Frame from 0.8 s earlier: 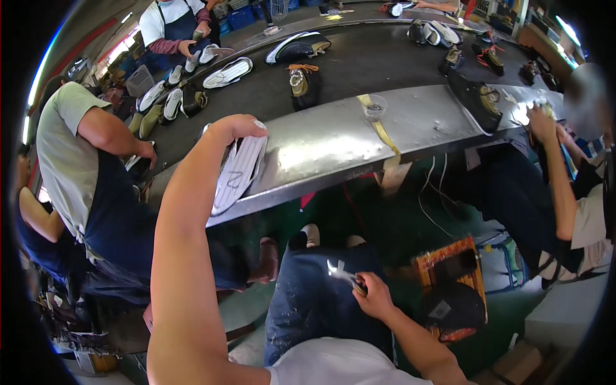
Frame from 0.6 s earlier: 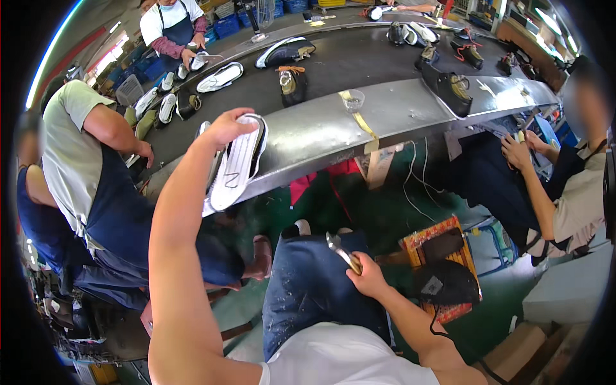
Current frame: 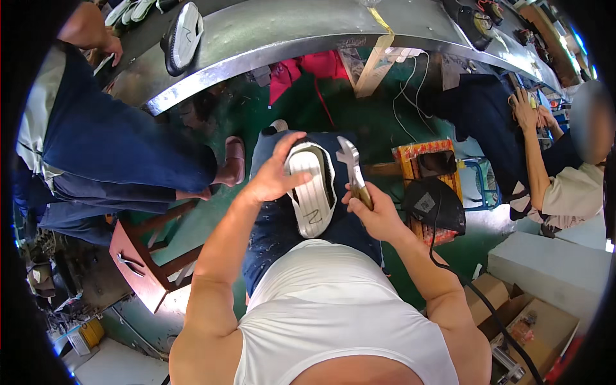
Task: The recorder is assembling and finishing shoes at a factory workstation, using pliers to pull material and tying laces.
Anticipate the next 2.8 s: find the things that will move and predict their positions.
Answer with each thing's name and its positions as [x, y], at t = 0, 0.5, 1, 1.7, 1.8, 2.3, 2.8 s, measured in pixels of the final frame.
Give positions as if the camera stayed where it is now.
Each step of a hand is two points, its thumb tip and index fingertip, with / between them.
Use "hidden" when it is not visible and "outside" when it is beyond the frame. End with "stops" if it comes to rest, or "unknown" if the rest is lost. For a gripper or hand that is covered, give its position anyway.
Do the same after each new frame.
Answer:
black shoe with white insole: [311, 190] [310, 190] [308, 191] [315, 188] [315, 189] [322, 187] [327, 185]
metal lasting pliers: [355, 175] [332, 188] [327, 169] [342, 145] [332, 158] [350, 162] [339, 203]
left hand: [309, 177]/[303, 137] [303, 168]/[301, 142] [298, 157]/[296, 140] [308, 151]/[307, 138] [308, 158]/[301, 142] [305, 203]/[305, 173] [301, 198]/[300, 180]
right hand: [351, 202]/[347, 188] [334, 201]/[322, 200] [331, 185]/[336, 192] [343, 167]/[347, 168] [339, 177]/[345, 176] [347, 187]/[356, 173] [365, 211]/[356, 190]

